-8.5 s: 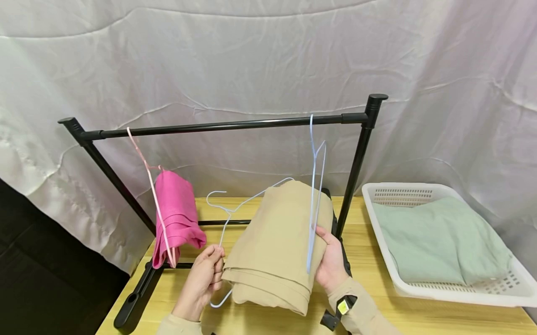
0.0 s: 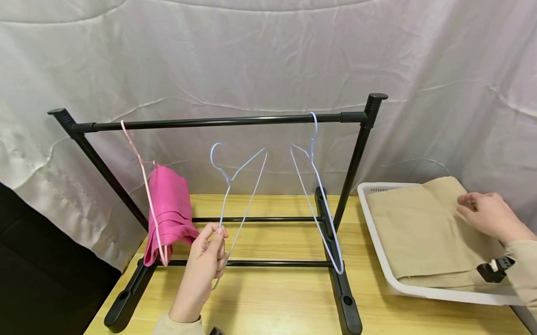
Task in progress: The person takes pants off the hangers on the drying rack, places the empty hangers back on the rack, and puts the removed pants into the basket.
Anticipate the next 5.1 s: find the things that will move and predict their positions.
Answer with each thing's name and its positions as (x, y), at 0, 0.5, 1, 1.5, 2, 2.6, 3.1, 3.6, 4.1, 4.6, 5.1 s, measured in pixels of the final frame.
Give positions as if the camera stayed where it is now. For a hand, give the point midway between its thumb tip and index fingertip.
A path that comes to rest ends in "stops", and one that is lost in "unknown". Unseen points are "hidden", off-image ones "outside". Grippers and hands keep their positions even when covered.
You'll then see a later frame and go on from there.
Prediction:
beige folded pants: (430, 234) (459, 237) stops
light blue wire hanger: (239, 197) (237, 195) (237, 190) (239, 184) (241, 181) (244, 173) (251, 162) (258, 171) (256, 181) (254, 183) (256, 186)
left hand: (226, 233) (225, 230) (226, 225) (228, 219) (229, 218) (230, 210) (242, 192) (251, 197) (260, 206) (262, 210) (256, 213)
right hand: (463, 203) (446, 203) (408, 188) (369, 178) (352, 177) (346, 178) stops

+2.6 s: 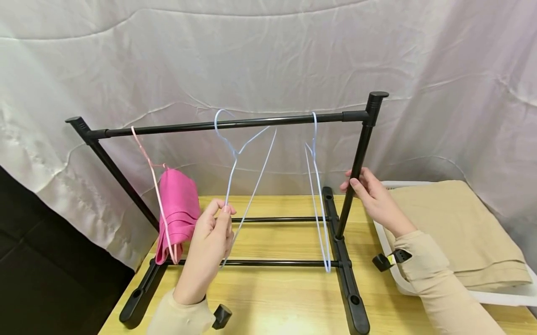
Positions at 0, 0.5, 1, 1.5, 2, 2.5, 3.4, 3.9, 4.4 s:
light blue wire hanger: (247, 174) (254, 163) (261, 172) (259, 181) (257, 183) stops
left hand: (234, 210) (246, 192) (255, 197) (263, 206) (265, 210) (259, 213) (220, 204) (167, 189) (163, 196)

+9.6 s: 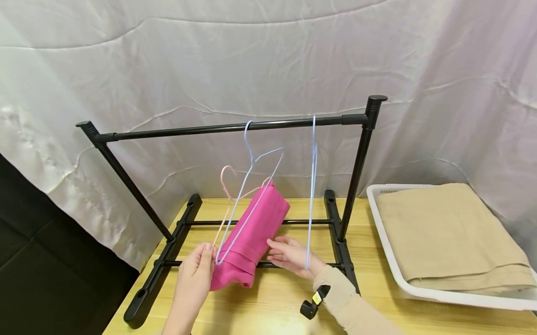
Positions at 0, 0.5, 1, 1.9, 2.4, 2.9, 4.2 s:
pink folded pants: (251, 234) (254, 235) (260, 233) (266, 233) (267, 232) (268, 232) (286, 248)
pink wire hanger: (235, 210) (235, 212) (234, 211) (236, 210) (232, 212) (230, 221) (214, 221)
left hand: (216, 251) (217, 254) (217, 251) (223, 248) (220, 247) (218, 250) (201, 245)
right hand: (272, 241) (267, 240) (268, 230) (274, 221) (278, 220) (282, 219) (302, 234)

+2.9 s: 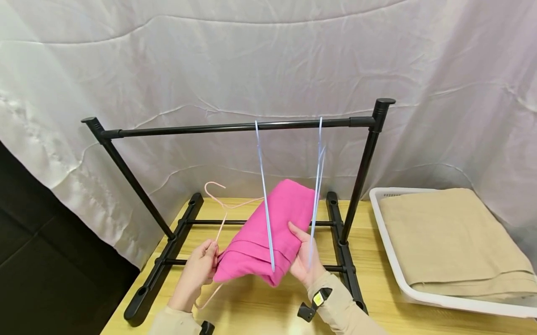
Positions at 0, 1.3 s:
pink folded pants: (271, 233) (288, 249)
pink wire hanger: (232, 221) (217, 221)
left hand: (220, 249) (204, 244)
right hand: (285, 220) (305, 236)

